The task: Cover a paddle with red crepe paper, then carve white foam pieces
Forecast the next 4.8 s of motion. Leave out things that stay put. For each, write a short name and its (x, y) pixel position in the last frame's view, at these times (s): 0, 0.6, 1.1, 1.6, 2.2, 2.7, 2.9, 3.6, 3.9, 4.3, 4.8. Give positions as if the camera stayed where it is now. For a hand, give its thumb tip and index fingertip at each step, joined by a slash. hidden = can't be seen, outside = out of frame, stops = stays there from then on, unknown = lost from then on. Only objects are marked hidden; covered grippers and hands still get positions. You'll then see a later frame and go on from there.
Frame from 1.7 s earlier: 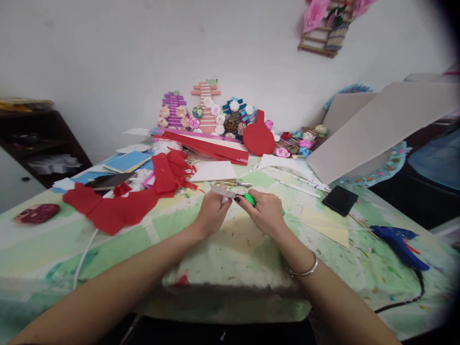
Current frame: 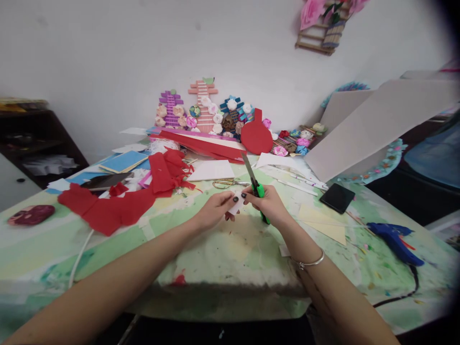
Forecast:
green utility knife: (257, 188) (258, 188) (259, 188) (259, 188) (255, 187) (254, 190) (255, 190) (248, 195) (246, 201) stops
small white foam piece: (236, 201) (238, 203) (234, 197) (233, 198) (227, 190) (234, 197) (236, 198) (225, 191) stops
left hand: (241, 200)/(240, 206) (240, 204)/(239, 205) (236, 199)/(233, 195) (239, 197)/(240, 199) (232, 190)/(232, 192) (238, 198)/(236, 198) (233, 188)/(239, 197) (229, 188)/(225, 191) (234, 193)/(229, 190) stops
right hand: (243, 196)/(241, 196) (242, 195)/(239, 193) (243, 193)/(243, 193) (244, 191)/(243, 192) (249, 184)/(252, 197) (240, 197)/(241, 195) (241, 196)/(242, 195) (235, 200)/(241, 199) (233, 204)/(250, 208) stops

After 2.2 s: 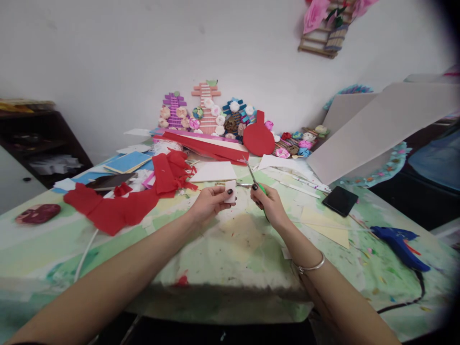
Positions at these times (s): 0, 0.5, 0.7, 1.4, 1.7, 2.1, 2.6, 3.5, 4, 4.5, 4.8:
green utility knife: (258, 189) (257, 192) (258, 192) (251, 197) (249, 203) stops
small white foam piece: (230, 192) (237, 199) (239, 200) (228, 193) (230, 192) (230, 192) (228, 191) (227, 190) (226, 190) (226, 190) (229, 192)
left hand: (236, 191)/(235, 193) (241, 200)/(239, 200) (236, 190)/(242, 199) (233, 190)/(228, 193) (237, 195)/(232, 191) (237, 199)/(232, 193) (237, 198)/(231, 191) (236, 199)/(230, 193) (234, 199)/(229, 194) (234, 197)/(229, 193) (235, 201)/(231, 196)
right hand: (252, 186)/(255, 199) (243, 199)/(244, 196) (244, 198)/(245, 197) (238, 201)/(243, 201) (236, 205)/(252, 210) (237, 204)/(255, 208) (236, 203)/(253, 207) (236, 202)/(254, 208) (238, 200)/(255, 207) (239, 199)/(257, 207) (236, 202)/(254, 208)

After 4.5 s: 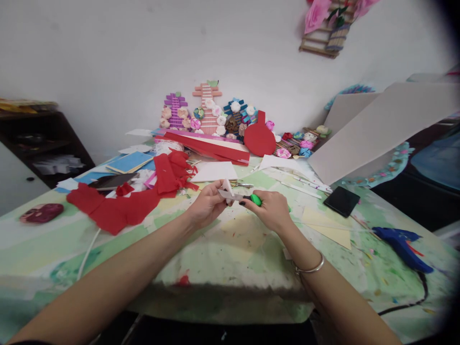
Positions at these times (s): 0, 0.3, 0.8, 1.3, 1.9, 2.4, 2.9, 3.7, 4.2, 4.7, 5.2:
green utility knife: (254, 199) (251, 201) (254, 199) (253, 200) (256, 196) (260, 193) (265, 191) (255, 198) stops
small white foam piece: (227, 190) (230, 192) (228, 192) (230, 191) (230, 195) (235, 197) (241, 200) (227, 189) (231, 192) stops
left hand: (235, 197)/(230, 193) (236, 201)/(232, 196) (235, 198)/(232, 195) (236, 201)/(231, 197) (235, 195)/(233, 194) (241, 198)/(231, 192) (235, 191)/(245, 199) (234, 194)/(233, 190) (237, 201)/(237, 195) stops
right hand: (240, 199)/(258, 207) (237, 202)/(255, 209) (242, 198)/(258, 207) (240, 200)/(256, 209) (244, 195)/(259, 206) (242, 203)/(245, 200) (247, 198)/(248, 197) (244, 201)/(257, 207) stops

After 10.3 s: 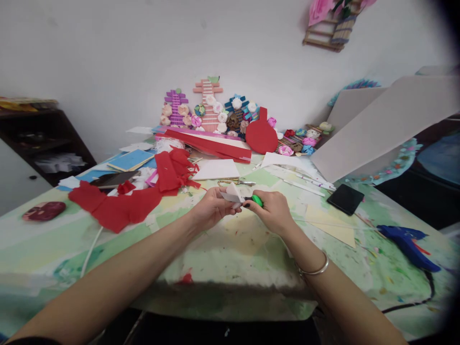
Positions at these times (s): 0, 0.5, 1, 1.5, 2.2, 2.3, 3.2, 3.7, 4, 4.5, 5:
small white foam piece: (234, 195) (234, 197) (234, 199) (234, 199) (238, 202) (237, 202) (235, 202) (236, 201) (236, 202) stops
left hand: (240, 205)/(240, 202) (240, 201)/(241, 202) (239, 200)/(239, 202) (240, 202)/(239, 202) (242, 205)/(243, 202) (241, 205)/(242, 203) (241, 206)/(243, 203) (240, 207)/(240, 206) (240, 207)/(238, 208) (241, 209)/(240, 210) (241, 211)/(239, 213)

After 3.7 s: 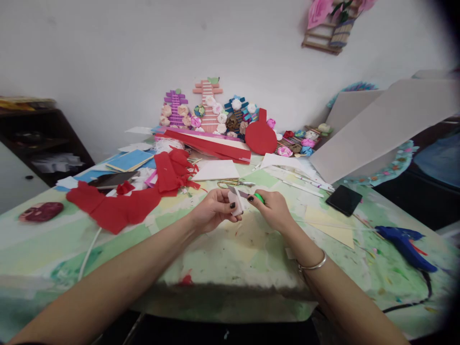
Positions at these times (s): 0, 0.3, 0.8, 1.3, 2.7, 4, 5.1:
green utility knife: (257, 197) (257, 197) (256, 197) (257, 198) (268, 188) stops
small white foam piece: (236, 202) (236, 203) (235, 204) (236, 206) (242, 191) (240, 192) (239, 194)
left hand: (240, 208)/(240, 207) (240, 207)/(238, 209) (241, 209)/(240, 211) (242, 211)/(239, 213) (239, 195)/(245, 190) (232, 188)/(246, 198) (242, 196)/(243, 197)
right hand: (247, 196)/(261, 207) (248, 195)/(261, 206) (247, 197)/(259, 207) (248, 196)/(260, 207) (252, 192)/(251, 191) (252, 194)/(252, 192) (251, 194)/(251, 195)

